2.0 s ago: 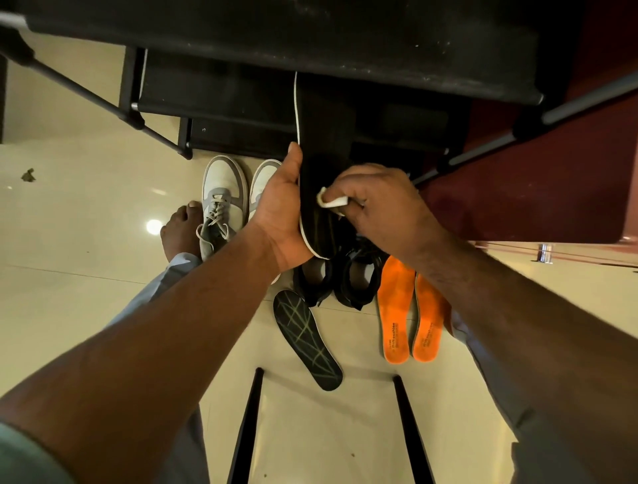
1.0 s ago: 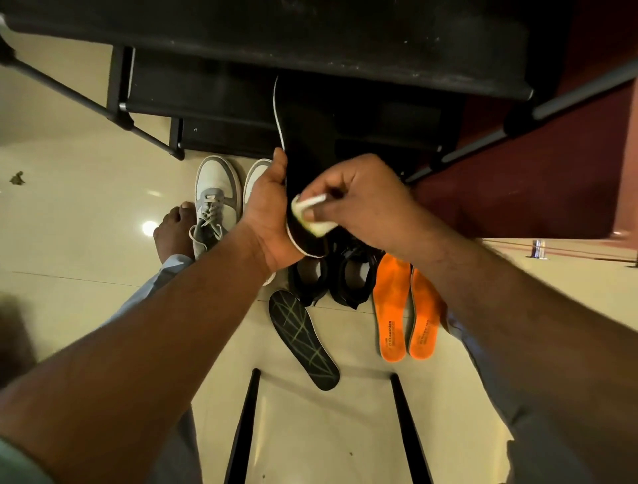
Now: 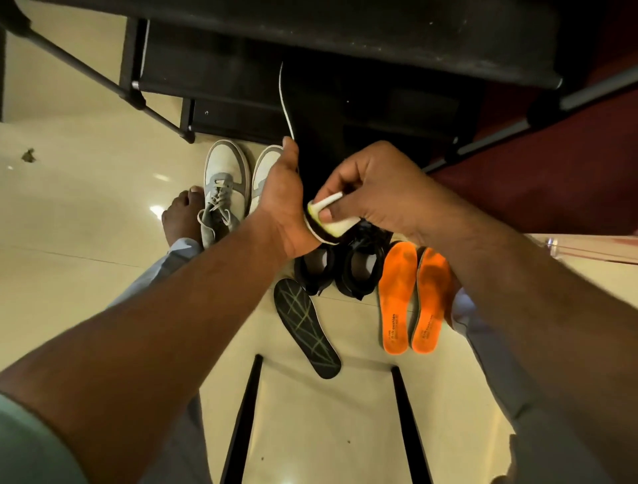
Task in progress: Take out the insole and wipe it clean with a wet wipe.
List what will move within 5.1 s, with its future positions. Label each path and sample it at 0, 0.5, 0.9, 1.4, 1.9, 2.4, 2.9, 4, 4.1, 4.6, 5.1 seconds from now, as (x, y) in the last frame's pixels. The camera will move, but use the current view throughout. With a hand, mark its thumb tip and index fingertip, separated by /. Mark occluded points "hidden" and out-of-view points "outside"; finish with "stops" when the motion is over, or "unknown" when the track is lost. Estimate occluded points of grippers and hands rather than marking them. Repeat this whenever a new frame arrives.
plain black insole: (319, 150) (330, 148) (325, 148) (312, 143) (326, 147) (330, 150) (342, 145) (344, 153) (339, 148) (361, 158) (343, 146)
folded white wet wipe: (330, 215) (342, 195) (347, 213) (346, 215) (350, 196) (332, 230) (343, 183) (353, 175) (335, 201) (405, 140) (348, 200)
left hand: (298, 137)/(360, 156) (306, 141)/(368, 159) (302, 139)/(368, 158) (289, 137)/(359, 154) (302, 141)/(365, 158) (309, 144)/(363, 165) (318, 150)/(379, 173) (318, 154)/(379, 174) (312, 147)/(367, 172) (326, 146)/(372, 173) (316, 142)/(370, 168)
right hand: (320, 215)/(315, 202) (334, 200)/(326, 191) (338, 221)/(330, 210) (338, 218)/(329, 212) (341, 200)/(332, 194) (327, 237)/(316, 224) (329, 182)/(327, 177) (351, 175)/(343, 171) (326, 208)/(322, 201) (395, 142)/(392, 132) (343, 205)/(334, 189)

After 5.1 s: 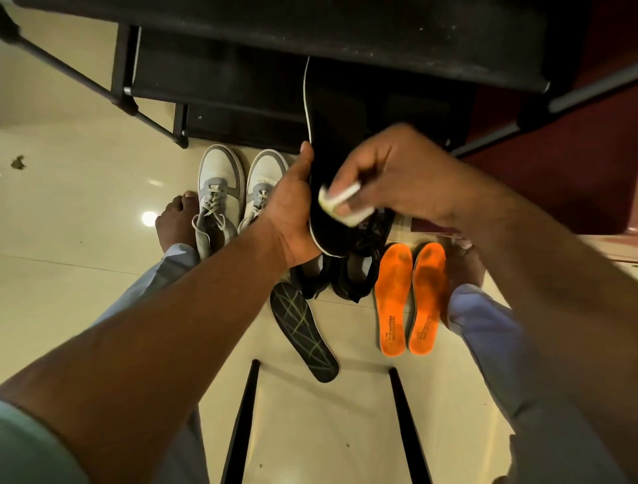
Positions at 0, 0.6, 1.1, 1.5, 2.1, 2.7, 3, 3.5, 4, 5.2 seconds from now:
plain black insole: (337, 150) (336, 156) (324, 170) (333, 164) (354, 217) (360, 260) (352, 302) (345, 359) (356, 357) (353, 348)
black insole with yellow-green lines: (304, 332) (304, 332) (304, 332) (304, 332) (304, 332) (304, 332) (304, 332) (304, 332) (304, 332) (329, 304)
folded white wet wipe: (343, 204) (353, 179) (310, 255) (319, 228) (391, 177) (408, 184) (366, 225) (350, 311) (350, 332) (351, 274)
left hand: (310, 146)/(363, 171) (307, 152)/(359, 175) (301, 151)/(351, 174) (315, 159)/(355, 177) (356, 186)/(382, 208) (353, 245)/(376, 233) (341, 282)/(351, 286) (335, 363)/(326, 353) (338, 350)/(336, 346) (287, 294)/(304, 267)
right hand: (338, 209)/(328, 193) (348, 187)/(337, 169) (305, 264)/(295, 258) (318, 234)/(309, 226) (384, 176)/(382, 171) (400, 184)/(404, 174) (360, 228)/(359, 216) (348, 312)/(345, 308) (349, 330)/(347, 324) (339, 270)/(339, 261)

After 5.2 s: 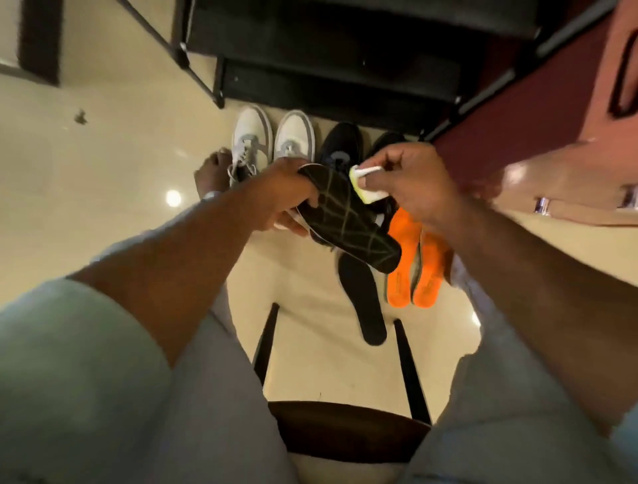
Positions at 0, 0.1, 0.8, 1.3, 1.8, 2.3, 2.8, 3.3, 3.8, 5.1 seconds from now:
black insole with yellow-green lines: (347, 218) (356, 189) (364, 97) (335, 88) (329, 89) (328, 77) (332, 83) (343, 94) (362, 120) (360, 117)
folded white wet wipe: (367, 184) (371, 159) (337, 144) (348, 165) (333, 168) (349, 158) (360, 154) (331, 157) (358, 136) (350, 144)
left hand: (314, 205)/(328, 183) (319, 185)/(334, 163) (342, 94)/(379, 122) (326, 104)/(356, 111) (315, 92)/(355, 110) (326, 102)/(357, 104) (325, 81)/(361, 106) (322, 85)/(366, 117) (341, 107)/(390, 132) (348, 112)/(379, 132)
right hand: (357, 182)/(359, 171) (361, 158)/(364, 145) (334, 148)/(329, 139) (353, 163)/(342, 162) (343, 169)/(329, 169) (352, 155)/(342, 152) (354, 150)/(348, 146) (336, 153)/(326, 149) (357, 137)/(349, 130) (344, 146)/(342, 141)

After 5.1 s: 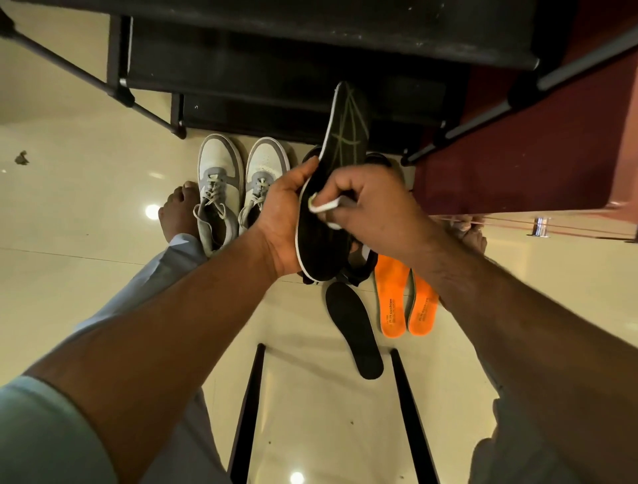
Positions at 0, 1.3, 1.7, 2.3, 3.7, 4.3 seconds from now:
black insole with yellow-green lines: (332, 175) (299, 163) (304, 162) (297, 166) (305, 171) (297, 165)
folded white wet wipe: (323, 206) (321, 216) (334, 214) (339, 198) (320, 213) (317, 216)
left hand: (318, 164)/(356, 186) (273, 137)/(328, 159) (283, 140)/(332, 162) (280, 145)/(324, 158) (282, 127)/(340, 157) (268, 122)/(333, 150)
right hand: (316, 207)/(313, 204) (317, 214)/(312, 212) (331, 214)/(324, 215) (329, 200)/(323, 201) (328, 207)/(308, 206) (324, 212)/(305, 212)

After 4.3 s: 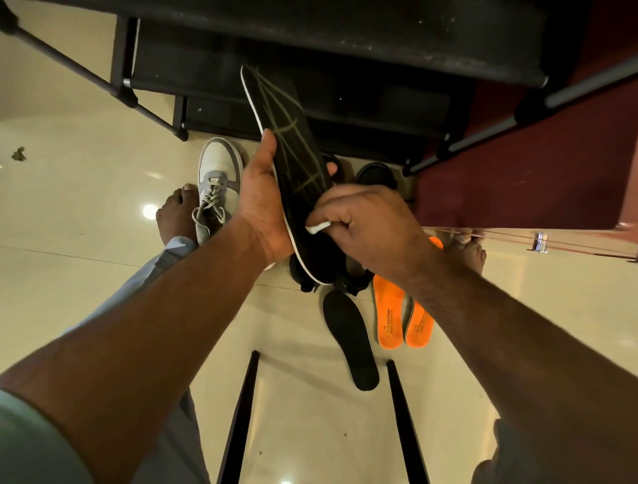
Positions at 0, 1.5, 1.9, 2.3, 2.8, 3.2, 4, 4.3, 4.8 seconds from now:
black insole with yellow-green lines: (299, 175) (339, 226) (339, 225) (341, 227) (332, 221) (318, 224) (301, 222) (318, 228) (285, 173)
folded white wet wipe: (318, 228) (344, 193) (344, 196) (352, 199) (345, 213) (342, 213) (324, 230) (342, 209) (341, 210)
left hand: (272, 130)/(337, 161) (329, 167)/(384, 200) (332, 168)/(383, 203) (334, 175)/(381, 206) (327, 170)/(366, 195) (331, 169)/(350, 192) (286, 151)/(339, 169) (297, 153)/(345, 173) (231, 92)/(289, 122)
right hand: (325, 224)/(305, 223) (331, 191)/(331, 183) (332, 195)/(330, 185) (340, 197)/(335, 194) (336, 217)/(331, 212) (336, 217)/(329, 212) (317, 236)/(311, 229) (329, 210)/(325, 204) (331, 210)/(328, 197)

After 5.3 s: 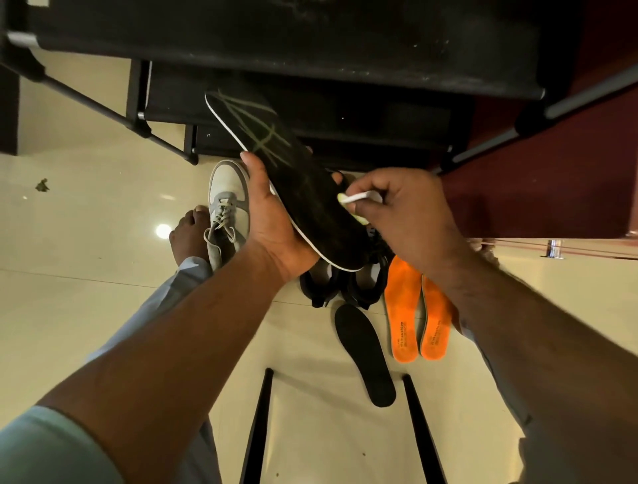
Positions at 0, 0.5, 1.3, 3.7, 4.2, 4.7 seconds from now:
black insole with yellow-green lines: (297, 185) (298, 188) (333, 205) hidden hidden (328, 213)
folded white wet wipe: (356, 202) (330, 231) (301, 266) (309, 224) (294, 239) (341, 211)
left hand: (249, 151)/(334, 159) (252, 149)/(329, 165) (326, 178)/(355, 203) unknown
right hand: (347, 199)/(344, 191) (336, 237)/(327, 237) (310, 270)/(299, 266) (313, 224)/(306, 211) (299, 252)/(289, 244) (342, 213)/(334, 205)

